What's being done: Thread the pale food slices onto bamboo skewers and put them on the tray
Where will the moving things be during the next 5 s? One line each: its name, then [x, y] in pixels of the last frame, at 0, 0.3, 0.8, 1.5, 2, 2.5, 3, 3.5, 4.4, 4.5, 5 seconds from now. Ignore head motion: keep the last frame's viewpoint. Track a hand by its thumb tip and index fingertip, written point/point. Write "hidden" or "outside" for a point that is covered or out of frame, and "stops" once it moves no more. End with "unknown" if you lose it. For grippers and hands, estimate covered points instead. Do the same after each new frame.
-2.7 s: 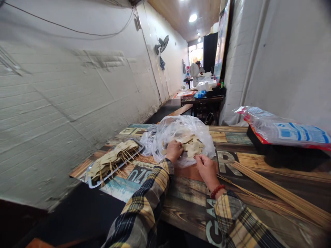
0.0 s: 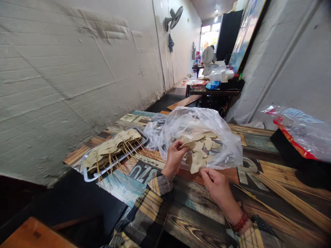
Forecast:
pale food slice: [188, 145] [187, 146] [187, 147] [188, 148] [186, 147] [188, 148] [189, 148] [191, 149] [188, 153] stops
left hand: [191, 148]/[185, 148] [191, 148]/[187, 146] [187, 145]/[187, 146] [188, 147]/[188, 148] [186, 145]/[185, 146] [189, 146]/[187, 147] [189, 147]/[188, 148] [191, 148]/[189, 150] [191, 147]/[193, 148] stops

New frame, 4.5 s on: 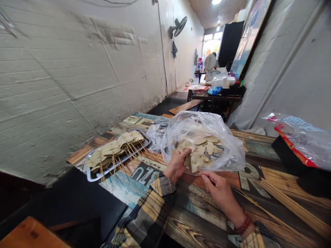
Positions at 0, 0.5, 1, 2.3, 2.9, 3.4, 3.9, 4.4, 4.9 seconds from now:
bamboo skewer with pale slices: [197, 167] [197, 167] [198, 166] [203, 163] [200, 164] [201, 165] [205, 162] [220, 153] [220, 154]
pale food slice: [189, 156] [189, 157] [191, 157] [196, 151] [194, 153] [196, 154] [200, 153] [216, 144] [217, 147]
left hand: [193, 149]/[194, 150] [194, 149]/[194, 151] [195, 151]/[195, 153] [198, 153]/[196, 150] [200, 154]/[202, 155] [201, 155]/[204, 158] [206, 160]/[204, 155] [192, 148]/[190, 146] [180, 148]/[181, 146]
right hand: [203, 175]/[198, 177] [203, 175]/[198, 178] [204, 174]/[199, 178] [207, 170]/[203, 172] [203, 173]/[200, 178] [203, 172]/[201, 180] [205, 170]/[203, 177] [224, 163]/[219, 164] [224, 164]/[219, 166]

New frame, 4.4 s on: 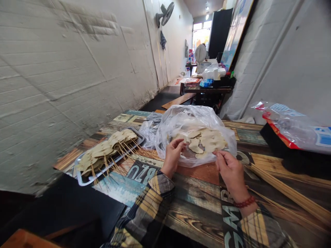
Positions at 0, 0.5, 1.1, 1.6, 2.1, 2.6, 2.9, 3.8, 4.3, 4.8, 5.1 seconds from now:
bamboo skewer with pale slices: [213, 145] [213, 145] [207, 148] [197, 156] [192, 161] stops
left hand: [185, 142]/[184, 141] [174, 143]/[175, 141] [179, 151]/[179, 152] [181, 144]/[177, 140] [177, 142]/[175, 141] [179, 144]/[176, 141] [179, 144]/[177, 142] [179, 145]/[177, 144] [177, 144]/[176, 144] [178, 145]/[176, 146] [179, 146]/[178, 146]
right hand: [217, 154]/[212, 155] [217, 154]/[213, 156] [211, 157]/[206, 160] [203, 163]/[199, 169] [198, 170]/[196, 177] [198, 170]/[196, 176] [198, 170]/[197, 177] [198, 169]/[197, 176] stops

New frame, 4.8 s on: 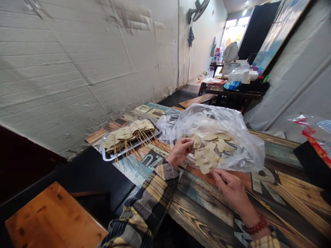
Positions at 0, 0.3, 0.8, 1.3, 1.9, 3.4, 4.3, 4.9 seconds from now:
bamboo skewer with pale slices: [207, 163] [207, 162] [207, 162] [207, 162] [206, 161] [206, 159] [199, 158] [202, 155]
left hand: [196, 143]/[193, 144] [197, 143]/[194, 144] [197, 144]/[194, 144] [201, 146]/[197, 147] [201, 146]/[199, 144] [197, 139]/[200, 143] [188, 135]/[194, 138] [191, 137]/[197, 140]
right hand: [213, 173]/[209, 175] [213, 173]/[209, 175] [212, 172]/[208, 176] [213, 171]/[209, 176] [210, 171]/[206, 175] [211, 170]/[208, 176] [207, 174]/[202, 175] [208, 170]/[203, 170]

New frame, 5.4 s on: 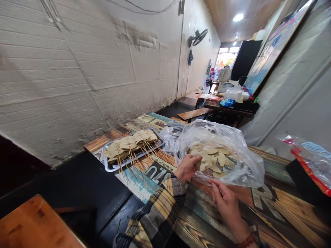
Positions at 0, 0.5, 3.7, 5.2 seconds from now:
bamboo skewer with pale slices: [206, 168] [201, 169] [130, 143] hidden
left hand: [204, 158]/[204, 154] [199, 153]/[199, 152] unknown
right hand: [213, 184]/[207, 184] [206, 184]/[203, 184] [137, 150]/[140, 154] [185, 168]/[185, 164]

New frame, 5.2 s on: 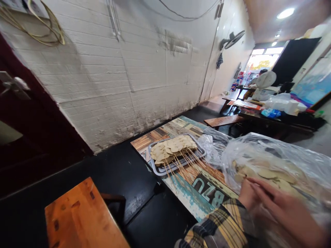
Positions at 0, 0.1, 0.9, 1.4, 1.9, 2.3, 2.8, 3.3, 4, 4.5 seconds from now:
right hand: [255, 191]/[248, 183] [278, 203]/[271, 196] outside outside outside/[322, 247] outside outside outside outside outside

